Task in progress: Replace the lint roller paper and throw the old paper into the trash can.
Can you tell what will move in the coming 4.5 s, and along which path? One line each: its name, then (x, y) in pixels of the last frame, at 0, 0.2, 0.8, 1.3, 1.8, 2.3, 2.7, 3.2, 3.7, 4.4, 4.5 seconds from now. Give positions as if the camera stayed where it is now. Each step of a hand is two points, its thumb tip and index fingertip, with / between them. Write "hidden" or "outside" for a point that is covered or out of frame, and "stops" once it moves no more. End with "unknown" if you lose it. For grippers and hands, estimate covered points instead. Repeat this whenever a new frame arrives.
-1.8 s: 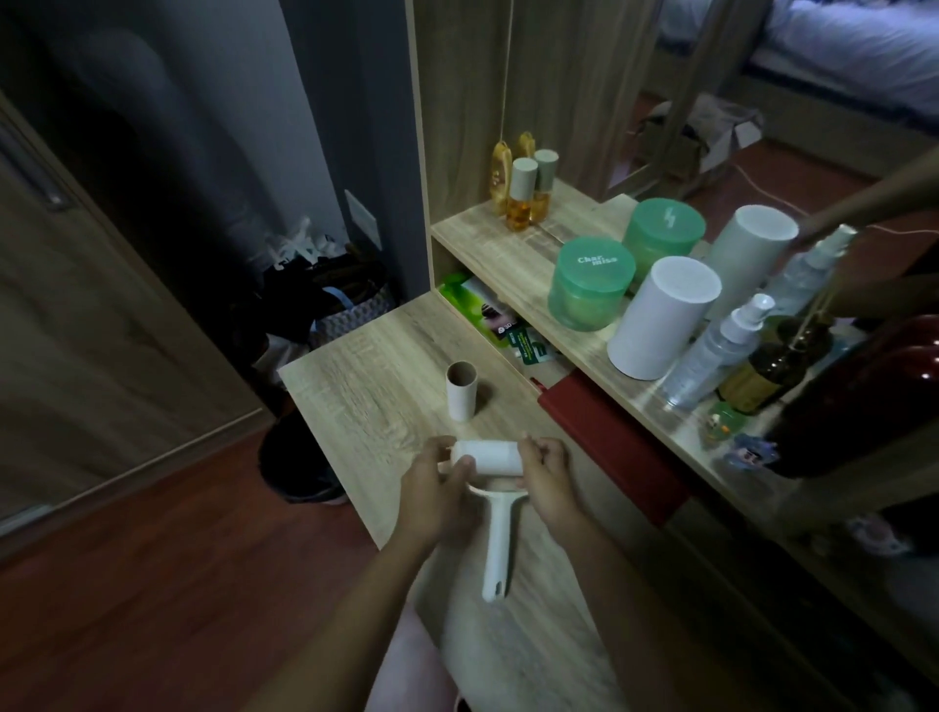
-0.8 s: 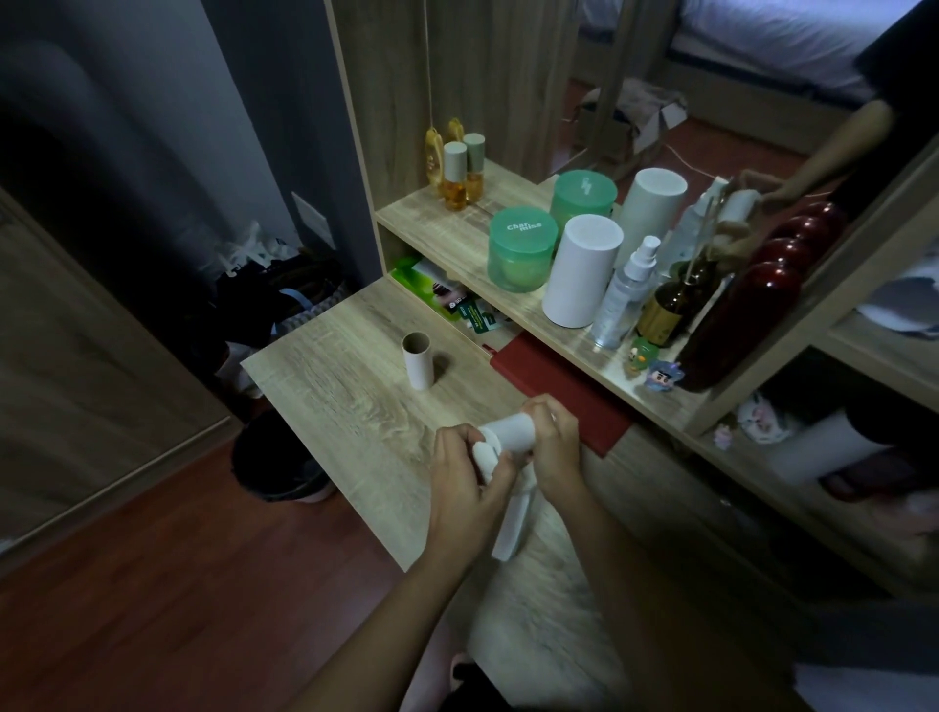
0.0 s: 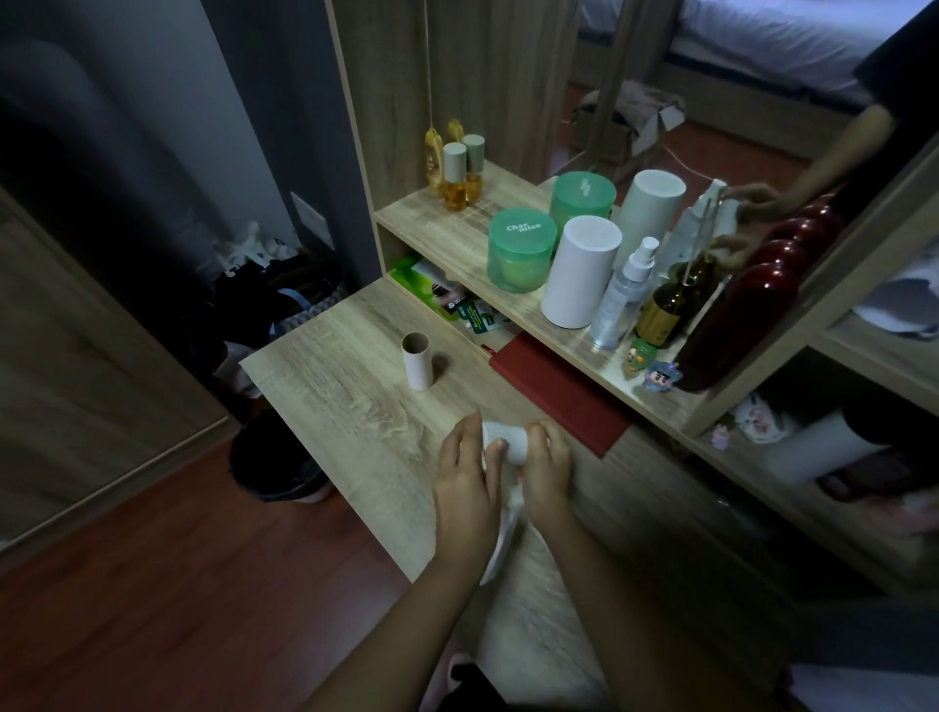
white lint roller handle: (511, 521) (514, 509) (507, 485) (510, 493) (517, 506) stops
white lint paper roll: (505, 443) (500, 437) (474, 426) (469, 435) (442, 412) (451, 410) (451, 419) (373, 426) (387, 425) (457, 409) (460, 408)
round white end cap: hidden hidden (509, 406) (496, 416) (470, 396) (483, 399) (488, 405) (451, 430) stops
round white end cap: hidden hidden hidden hidden hidden hidden hidden (334, 442) (344, 428) (424, 412) (420, 413)
left hand: (494, 437)/(471, 409) (481, 433)/(452, 403) (451, 433)/(453, 420) (439, 443)/(450, 435) (417, 420)/(420, 417) (426, 417)/(428, 408) (425, 424)/(427, 416) (347, 436)/(345, 429) (365, 422)/(338, 411) (440, 420)/(422, 392) (438, 417)/(421, 391)
right hand: (528, 427)/(516, 434) (524, 415)/(516, 423) (512, 411)/(501, 389) (503, 418)/(497, 390) (539, 444)/(536, 432) (522, 428)/(520, 406) (478, 420)/(484, 390) (446, 439)/(445, 407) (437, 436)/(433, 381) (464, 431)/(455, 389) (463, 431)/(456, 390)

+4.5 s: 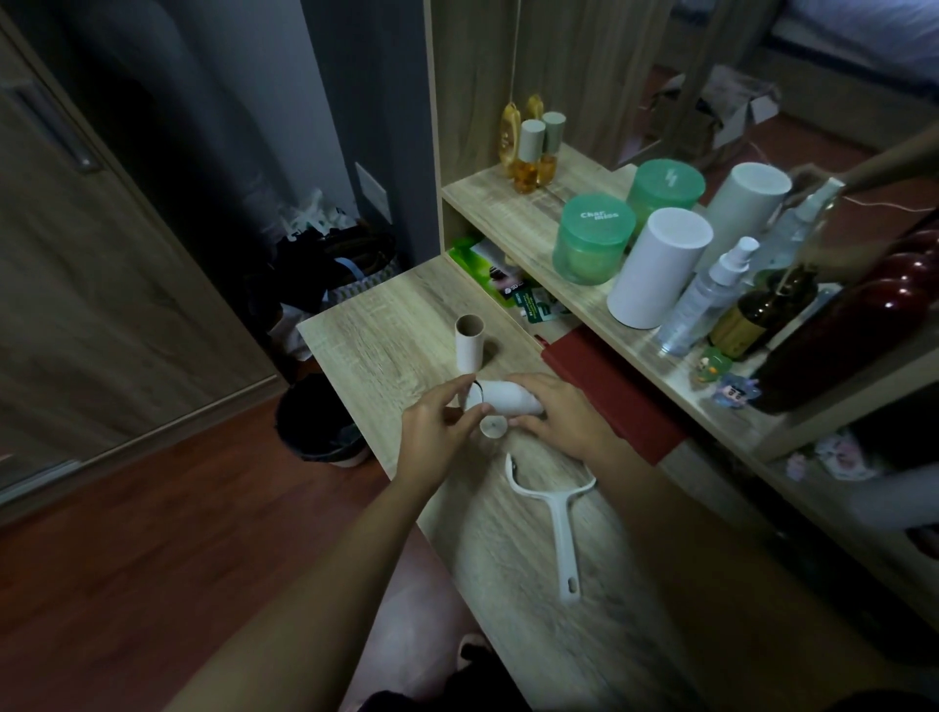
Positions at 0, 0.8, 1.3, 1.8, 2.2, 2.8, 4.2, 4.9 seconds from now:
white lint paper roll: (509, 398) (529, 380) (379, 343) (271, 385) (319, 416) (304, 406) hidden hidden
white lint paper roll: (469, 344) (469, 344) (469, 344) (469, 344) (469, 344) (469, 344) (469, 344) (478, 363)
round white end cap: (493, 426) (493, 426) (493, 426) hidden hidden hidden (493, 425) (536, 392)
round white end cap: (472, 398) (465, 446) stops
left hand: (489, 405)/(473, 375) (474, 461)/(461, 429) (324, 367)/(308, 355) (234, 379)/(222, 370) (276, 399)/(262, 396) (261, 398)/(248, 393) (485, 340)/(470, 298) (450, 352)/(452, 358)
right hand: (510, 421)/(507, 378) (523, 404)/(531, 369) (354, 367)/(376, 350) (252, 393)/(278, 396) (307, 421)/(327, 424) (294, 406)/(316, 396) (498, 429)/(499, 396) (528, 401)/(535, 388)

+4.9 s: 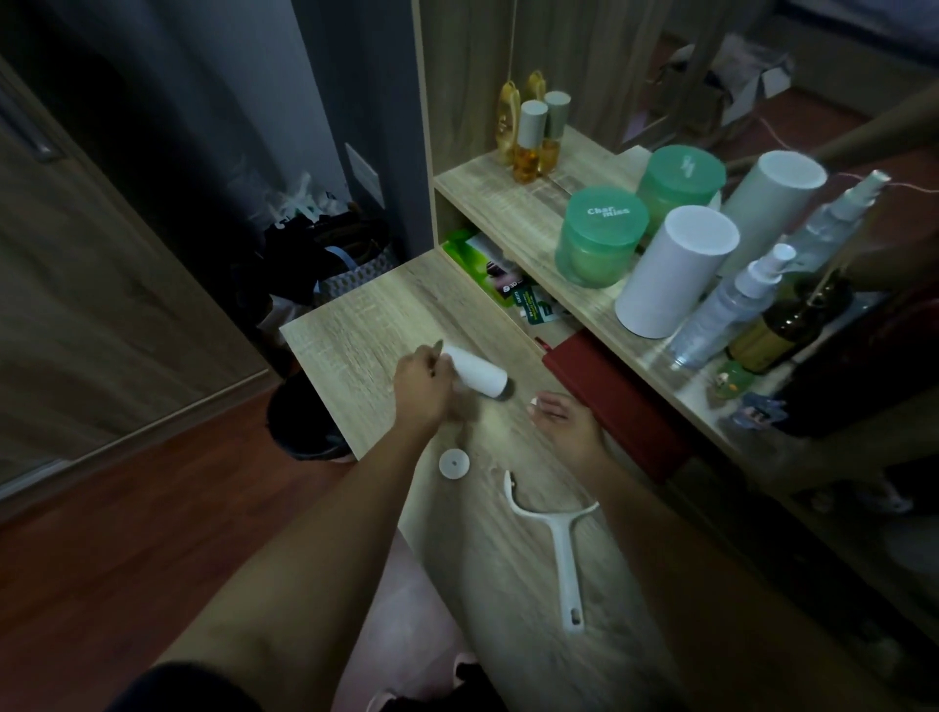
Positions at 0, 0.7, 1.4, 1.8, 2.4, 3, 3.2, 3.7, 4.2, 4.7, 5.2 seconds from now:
white lint roller handle: (562, 534) (562, 534) (562, 534) (562, 534) (562, 534) (562, 534) (562, 534) (562, 534) (564, 541) (576, 500) (573, 493)
white lint paper roll: (474, 371) (487, 404) (523, 405) (541, 414) (546, 413) (528, 408) (515, 388) (493, 401) (492, 399) (496, 433) (508, 448)
round white end cap: (537, 402) (529, 405) hidden hidden hidden hidden hidden (537, 407) (525, 406) (513, 476) (516, 503)
round white end cap: (453, 464) (453, 464) hidden hidden (523, 423) (506, 394) (480, 371) (456, 400) (457, 397) (483, 396) (506, 401)
left hand: (444, 362)/(446, 368) (452, 401)/(459, 412) (514, 417)/(503, 400) (468, 468)/(471, 449) (532, 426)/(518, 404) (513, 408)/(503, 390) (503, 393)/(478, 368) (483, 393)/(482, 392) (484, 393)/(480, 395) (494, 422)/(491, 404) (506, 440)/(514, 405)
right hand: (529, 413)/(536, 398) (525, 403)/(526, 391) (547, 403)/(521, 406) (569, 401)/(549, 409) (568, 396)/(553, 400) (550, 396)/(538, 404) (551, 395)/(538, 394) (516, 405)/(533, 401) (574, 491)/(608, 512) (569, 421)/(568, 438) (561, 406)/(557, 417)

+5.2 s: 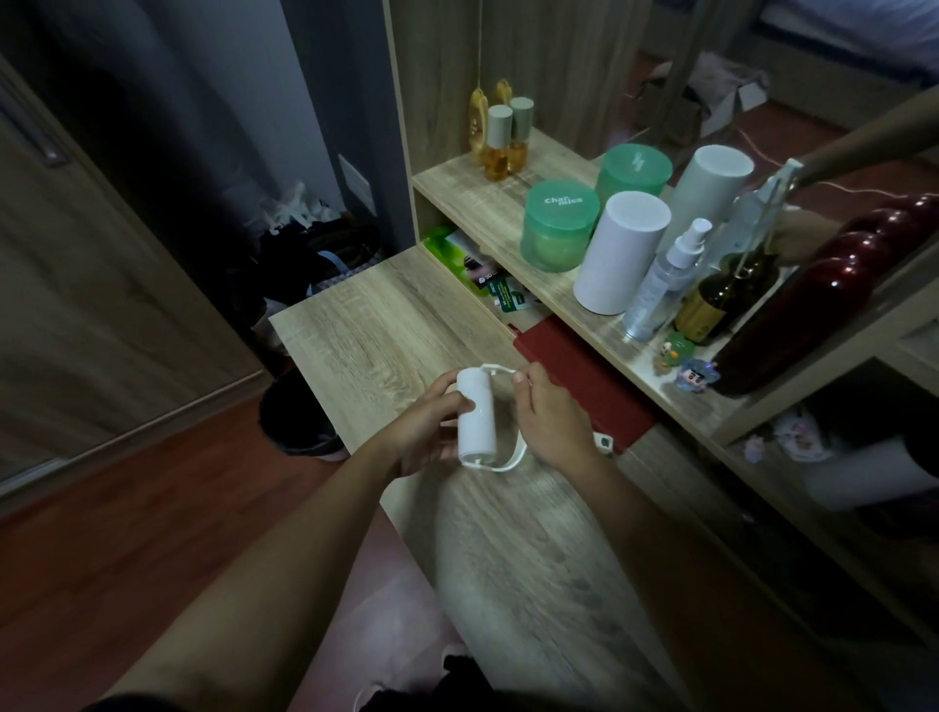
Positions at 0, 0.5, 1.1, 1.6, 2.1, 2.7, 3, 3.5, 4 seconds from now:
white lint roller handle: (521, 439) (509, 440) (503, 436) (496, 441) (493, 444) (493, 439) (492, 438) (502, 426) (246, 326)
white lint paper roll: (475, 417) (467, 405) (459, 396) (458, 395) (459, 405) (456, 405) (457, 399) (478, 379) (260, 293)
round white end cap: (477, 458) (471, 451) hidden hidden hidden hidden hidden (435, 407) (214, 311)
round white end cap: (472, 373) (466, 364) (465, 366) (463, 365) (466, 375) (461, 375) (465, 366) (519, 352) (301, 275)
left hand: (471, 406)/(480, 376) (492, 399)/(483, 367) (486, 421)/(473, 371) (486, 423)/(473, 370) (484, 433)/(475, 370) (477, 432)/(465, 385) (474, 425)/(464, 369) (409, 336)/(411, 323) (157, 285)/(144, 263)
right hand: (519, 372)/(518, 385) (516, 364)/(516, 376) (492, 374)/(488, 392) (492, 368)/(477, 362) (487, 375)/(474, 368) (503, 418)/(506, 460) (502, 413)/(502, 457) (508, 405)/(495, 436) (248, 325)/(265, 340)

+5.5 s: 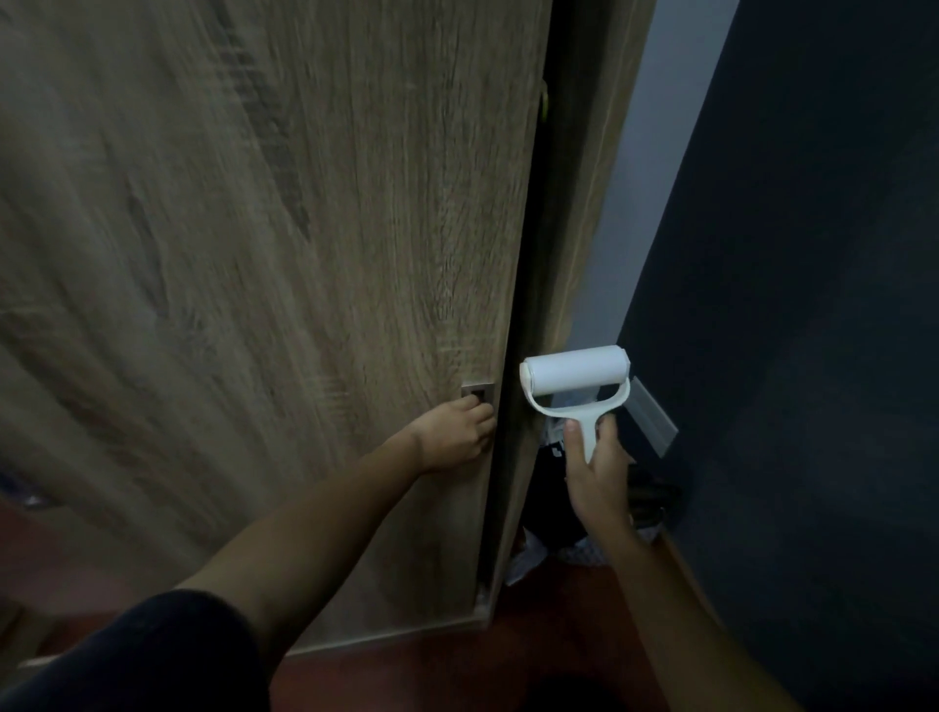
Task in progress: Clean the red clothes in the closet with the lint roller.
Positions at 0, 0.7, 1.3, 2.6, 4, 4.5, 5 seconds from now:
white lint roller handle: (587, 418) (317, 436) (251, 405) (122, 275) (219, 221) (237, 315) (202, 442)
white lint paper roll: (575, 370) (305, 386) (231, 358) (79, 226) (185, 187) (209, 288) hidden
round white end cap: (525, 376) (253, 395) (181, 374) (22, 237) (176, 184) (203, 286) hidden
round white end cap: (625, 363) (351, 375) (276, 342) (133, 214) hidden hidden hidden
wooden sliding closet door: (293, 323) outside outside outside stops
red polo shirt on a hanger: hidden (186, 288) (186, 288) outside outside outside outside
left hand: (463, 449)/(455, 445) (186, 456)/(202, 453) (53, 471)/(66, 465) outside outside outside outside
right hand: (568, 421)/(573, 416) (287, 443)/(307, 443) (230, 414)/(239, 415) (94, 277)/(117, 286) (210, 224)/(217, 233) (234, 296)/(241, 302) (182, 380)/(187, 377)

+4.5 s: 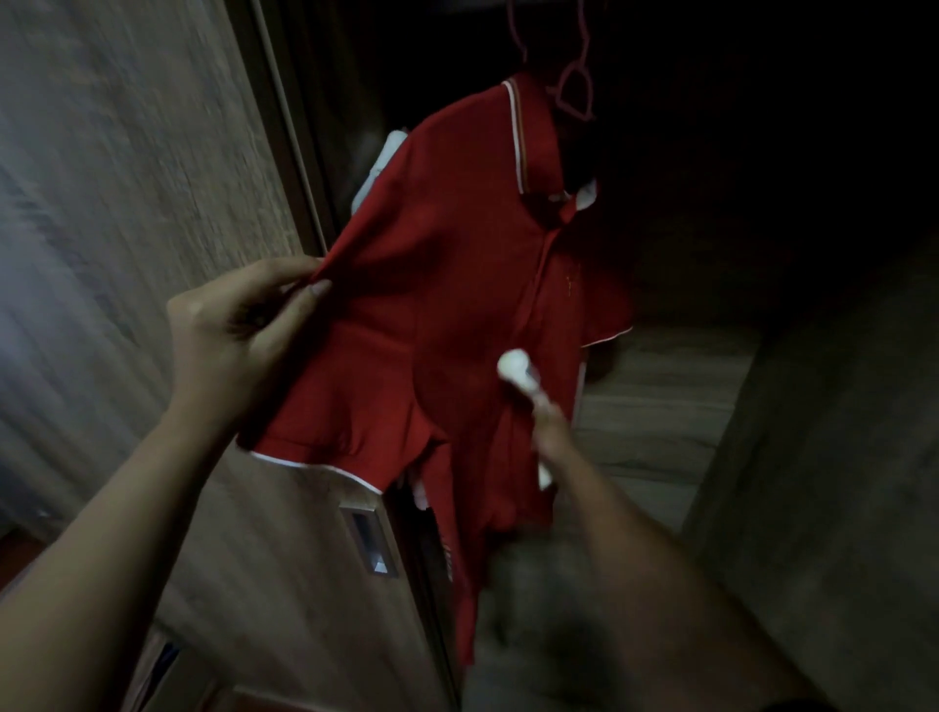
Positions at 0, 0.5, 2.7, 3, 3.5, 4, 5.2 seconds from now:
white lint roller handle: (538, 399) (497, 534) (504, 397) (503, 378) (556, 319) (507, 515) hidden
white lint paper roll: (516, 368) hidden (471, 373) (473, 349) (531, 294) (488, 490) hidden
round white end cap: (512, 366) hidden (456, 386) (451, 361) (509, 296) (469, 494) outside
red polo shirt on a hanger: (462, 323) (466, 317) (470, 331) (458, 318) (456, 318) (454, 324) outside
left hand: (322, 280)/(323, 266) (322, 279)/(322, 264) (319, 273)/(322, 263) (319, 273)/(322, 262) (318, 276)/(322, 263) (326, 285)/(329, 270) outside
right hand: (545, 382)/(540, 384) (486, 463)/(482, 456) (503, 415)/(494, 414) (496, 411)/(497, 413) (551, 330)/(551, 333) (502, 514)/(510, 508) unknown

